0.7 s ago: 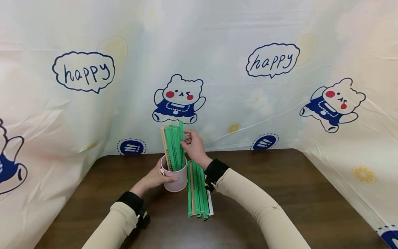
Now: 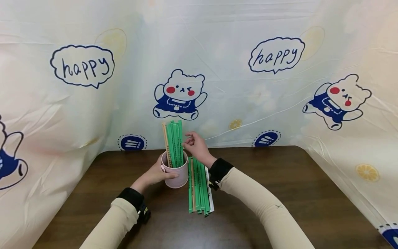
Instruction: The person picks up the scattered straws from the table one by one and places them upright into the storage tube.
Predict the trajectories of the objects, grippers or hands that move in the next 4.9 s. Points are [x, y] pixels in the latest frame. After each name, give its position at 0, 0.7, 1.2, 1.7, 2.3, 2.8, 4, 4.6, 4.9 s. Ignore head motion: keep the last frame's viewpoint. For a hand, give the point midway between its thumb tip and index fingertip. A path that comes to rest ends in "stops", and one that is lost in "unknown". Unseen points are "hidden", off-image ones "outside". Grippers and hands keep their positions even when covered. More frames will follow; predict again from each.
white wrapped straw: [210, 187] [210, 187] [209, 186] [210, 185] [215, 174] [214, 140] [182, 142] stops
right hand: [177, 139] [196, 156] [200, 166] [200, 166] [206, 153] [208, 121] [175, 127] [177, 134] [187, 135]

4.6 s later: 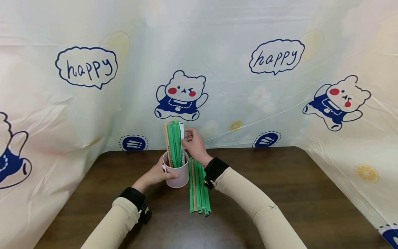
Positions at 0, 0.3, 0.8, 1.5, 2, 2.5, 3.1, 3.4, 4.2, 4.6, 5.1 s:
green wrapped straw: hidden hidden [206, 184] [209, 186] [214, 176] [198, 119] [186, 134] [185, 139] [182, 145] hidden hidden
right hand: [178, 135] [188, 135] [196, 162] [199, 165] [202, 149] [199, 100] [183, 117] [180, 124] [179, 135] [186, 138] [197, 163]

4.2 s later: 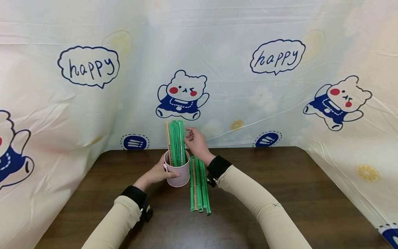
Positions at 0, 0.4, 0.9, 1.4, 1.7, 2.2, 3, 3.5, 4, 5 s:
green wrapped straw: [206, 187] [206, 187] [206, 187] [206, 187] [210, 188] [206, 141] [184, 143] [182, 144] [183, 144] hidden
right hand: [180, 134] [187, 137] [198, 162] [197, 166] [198, 167] [203, 118] [180, 131] [178, 133] [193, 155] [199, 161]

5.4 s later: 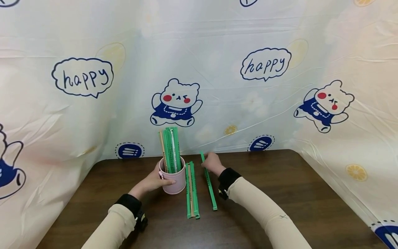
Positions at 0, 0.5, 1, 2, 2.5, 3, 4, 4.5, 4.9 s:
green wrapped straw: [208, 181] [209, 152] [192, 126] [180, 149] [178, 150] hidden hidden hidden hidden
green wrapped straw: [195, 190] [195, 190] [195, 190] [195, 190] [195, 190] [195, 190] [200, 190] [203, 159] [193, 122]
right hand: [196, 158] [199, 130] [187, 106] [174, 138] [179, 142] [189, 170] [188, 174] [193, 139] [190, 106]

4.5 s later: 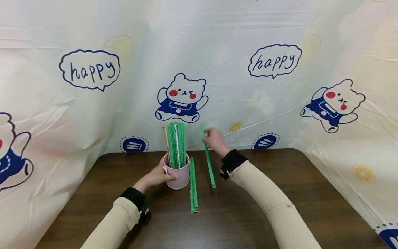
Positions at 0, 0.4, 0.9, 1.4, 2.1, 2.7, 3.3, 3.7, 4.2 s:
green wrapped straw: [208, 156] [199, 119] [188, 134] [184, 145] [183, 146] hidden hidden hidden hidden
green wrapped straw: [195, 183] [195, 183] [195, 183] [195, 183] [195, 183] [195, 183] [199, 184] [203, 183] [205, 158]
right hand: [197, 135] [196, 102] [183, 118] [179, 134] [182, 138] [189, 164] [191, 169] [191, 167] [199, 140]

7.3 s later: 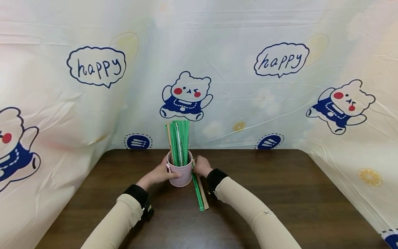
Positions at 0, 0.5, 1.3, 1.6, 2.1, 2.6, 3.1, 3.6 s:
brown wrapped straw: [201, 185] [208, 173] [192, 128] [190, 139] [186, 146] stops
right hand: [189, 170] [197, 157] [189, 111] [185, 127] [181, 137] [190, 142] [188, 169] [188, 170]

